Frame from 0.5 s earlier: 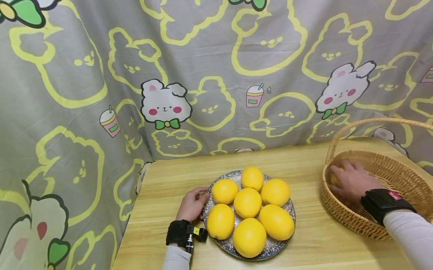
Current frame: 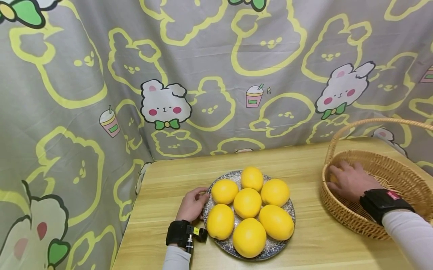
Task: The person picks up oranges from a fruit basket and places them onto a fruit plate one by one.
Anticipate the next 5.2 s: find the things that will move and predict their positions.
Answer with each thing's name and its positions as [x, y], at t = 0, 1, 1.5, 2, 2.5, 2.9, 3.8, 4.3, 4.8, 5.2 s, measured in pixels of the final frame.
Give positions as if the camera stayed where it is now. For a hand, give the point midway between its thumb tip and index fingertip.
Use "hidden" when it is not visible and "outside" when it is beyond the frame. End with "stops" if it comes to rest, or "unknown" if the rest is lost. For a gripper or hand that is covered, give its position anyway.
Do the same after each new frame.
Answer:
yellow orange: [339, 178] [339, 179] [339, 179] [338, 179] [342, 178] [344, 176] [351, 173] [338, 175] [315, 180] [299, 183]
right hand: [333, 179] [334, 179] [335, 180] [333, 181] [339, 178] [342, 176] [342, 173] [331, 176] [308, 181] [294, 184]

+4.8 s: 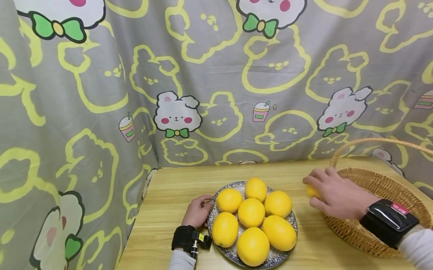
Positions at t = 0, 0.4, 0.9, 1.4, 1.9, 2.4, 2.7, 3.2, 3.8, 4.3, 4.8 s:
yellow orange: [317, 191] [302, 193] [282, 203] [273, 203] [270, 203] stops
right hand: [311, 192] [297, 194] [278, 203] [268, 206] [267, 207] stops

